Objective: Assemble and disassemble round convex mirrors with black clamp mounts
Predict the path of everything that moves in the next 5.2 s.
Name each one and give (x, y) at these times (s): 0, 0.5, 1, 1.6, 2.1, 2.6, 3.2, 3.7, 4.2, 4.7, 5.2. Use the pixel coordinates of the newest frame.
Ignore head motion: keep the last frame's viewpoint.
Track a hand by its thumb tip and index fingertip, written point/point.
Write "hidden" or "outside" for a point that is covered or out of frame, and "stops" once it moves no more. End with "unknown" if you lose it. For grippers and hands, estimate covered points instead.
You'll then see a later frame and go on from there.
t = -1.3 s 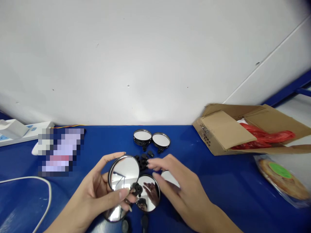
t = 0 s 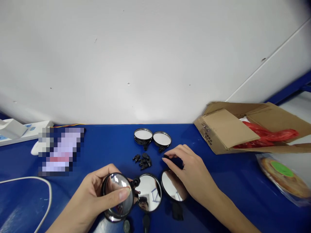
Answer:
round convex mirror: (118, 194) (118, 196) (115, 209) (121, 213) (122, 207) (131, 193) (137, 203) (139, 211) (148, 211) (148, 195) (149, 191)
black clamp mount: (166, 157) (152, 190) (151, 196) (151, 203) (148, 202) (152, 205) (154, 229) (152, 228) (151, 227) (149, 226) (148, 220)
left hand: (132, 185)/(122, 190) (142, 197)/(138, 190) (141, 208)/(144, 201) (142, 215)/(145, 207) (145, 209)/(134, 188) (142, 214)/(135, 170) (138, 232)/(133, 165) outside/(135, 166) outside/(126, 157) (134, 224)/(133, 161) (128, 210)/(133, 163)
right hand: (166, 157)/(166, 159) (147, 192)/(145, 190) (147, 203)/(146, 196) (146, 216)/(142, 199) (146, 208)/(144, 197) (150, 203)/(150, 200) outside/(155, 222) outside/(130, 200) (149, 232)/(136, 187) outside/(140, 186) (143, 226)/(142, 182)

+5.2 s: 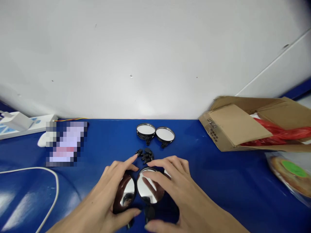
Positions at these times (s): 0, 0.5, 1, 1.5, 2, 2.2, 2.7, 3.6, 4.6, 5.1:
round convex mirror: (165, 134) (165, 134) (166, 135) (161, 139) (124, 177) (123, 174) (122, 174) (123, 174) (123, 192) (124, 207)
black clamp mount: hidden hidden hidden hidden hidden hidden (163, 152) (170, 151) (156, 183) (153, 191)
left hand: (130, 202)/(135, 157) (127, 201)/(137, 159) (129, 192)/(136, 159) (129, 184)/(133, 158) (132, 176)/(131, 157) (129, 172)/(126, 154) (134, 168)/(127, 156) (131, 169)/(127, 158) unknown
right hand: (145, 218)/(144, 177) (171, 149)/(162, 143) (170, 145)/(166, 145) (176, 153)/(171, 154) (164, 178)/(151, 168) (165, 170)/(151, 152) (172, 153)/(164, 152) (174, 153)/(166, 150) (155, 188)/(151, 181) (156, 193)/(150, 186)

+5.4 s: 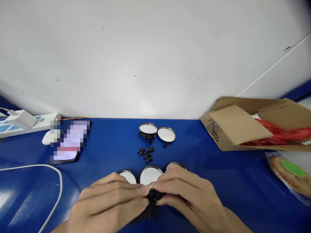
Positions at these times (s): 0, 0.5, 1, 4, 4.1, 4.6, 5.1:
round convex mirror: (136, 212) (132, 185) (133, 194) (124, 190) stops
black clamp mount: (157, 194) (156, 186) (156, 185) (130, 214) stops
left hand: (147, 212)/(154, 208) (135, 188)/(137, 169) (140, 205)/(143, 172) (110, 203)/(140, 170) (110, 204)/(141, 171) (111, 206)/(141, 169) (108, 207)/(136, 166)
right hand: (161, 195)/(153, 186) (156, 192)/(149, 180) (157, 185)/(150, 182) unknown

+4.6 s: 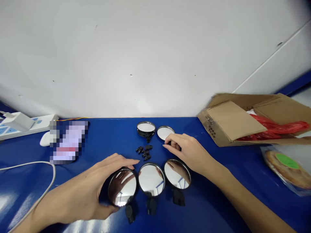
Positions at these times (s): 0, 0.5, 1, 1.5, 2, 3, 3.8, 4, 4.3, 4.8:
round convex mirror: (166, 133) (165, 133) (168, 132) (133, 174) (113, 152) (118, 163) (120, 174) (120, 177) (123, 180) (126, 179)
black clamp mount: hidden hidden hidden hidden hidden (167, 141) (155, 169) (154, 172) (156, 179) (155, 178)
left hand: (111, 204)/(139, 167) (108, 205)/(135, 164) (117, 192)/(128, 152) (135, 184)/(139, 159) (124, 152)/(122, 150) (133, 170)/(127, 162) (135, 179)/(140, 170) (135, 183)/(142, 172) (138, 192)/(144, 181) (141, 194)/(144, 179)
right hand: (166, 144)/(167, 147) (168, 142)/(172, 140) (175, 138)/(180, 144) (155, 176)/(154, 178) (165, 153)/(147, 149) (166, 143)/(163, 143) (151, 175)/(150, 169) (150, 177)/(149, 172) (150, 184)/(149, 179) (150, 187)/(145, 177)

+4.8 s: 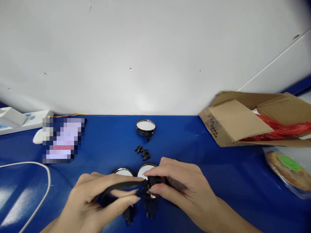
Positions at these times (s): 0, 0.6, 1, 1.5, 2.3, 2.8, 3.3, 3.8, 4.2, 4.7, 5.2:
round convex mirror: (121, 190) (124, 186) (133, 172) (132, 177) (142, 190) (179, 170) (181, 176) (181, 175) (178, 180) stops
round convex mirror: (146, 126) (146, 126) (146, 126) (146, 126) (146, 126) (146, 126) (146, 126) (146, 126) (146, 126) (144, 126) (112, 156)
black clamp mount: (154, 181) (152, 182) (156, 186) (149, 203) (148, 225) (184, 192) (185, 200) (184, 198) (181, 201) stops
left hand: (139, 198)/(143, 183) (138, 184)/(136, 155) (134, 196)/(130, 151) (129, 192)/(134, 150) (136, 185)/(134, 147) (119, 156)/(124, 143) (114, 152)/(120, 140) (116, 152)/(121, 141) (119, 154)/(123, 143) (120, 156)/(125, 145) (118, 152)/(124, 150)
right hand: (149, 190)/(144, 180) (150, 186)/(144, 179) (150, 187)/(150, 181) (146, 226)/(151, 168) (147, 227)/(139, 164) (181, 202)/(162, 149) (182, 214)/(167, 153) (180, 212)/(164, 156) (164, 141)/(164, 148) (144, 131)/(149, 138) (129, 153)/(137, 152)

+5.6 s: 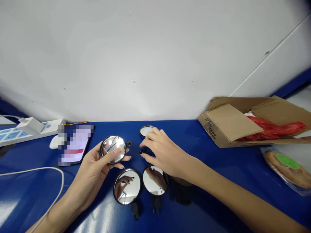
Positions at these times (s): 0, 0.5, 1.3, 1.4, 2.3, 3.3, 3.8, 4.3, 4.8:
round convex mirror: (114, 150) (116, 153) (129, 173) (132, 177) (132, 174) (142, 169) (157, 177) (155, 176) (156, 174)
black clamp mount: hidden hidden (156, 169) (157, 171) (156, 175) (162, 184) (167, 204) (163, 205) (160, 203)
left hand: (125, 147)/(122, 144) (127, 151)/(123, 149) (135, 178)/(143, 173) (134, 181)/(146, 175) (142, 178)/(137, 155) (140, 184)/(135, 153) (132, 166)/(131, 145) (123, 159)/(124, 149) (121, 166)/(125, 157)
right hand: (142, 151)/(142, 150) (139, 151)/(142, 153) (154, 173)/(151, 167) (154, 176)/(151, 168) (155, 177)/(152, 171) (157, 178)/(152, 174) (160, 188)/(166, 196) (159, 189)/(166, 193) (152, 209)/(165, 190)

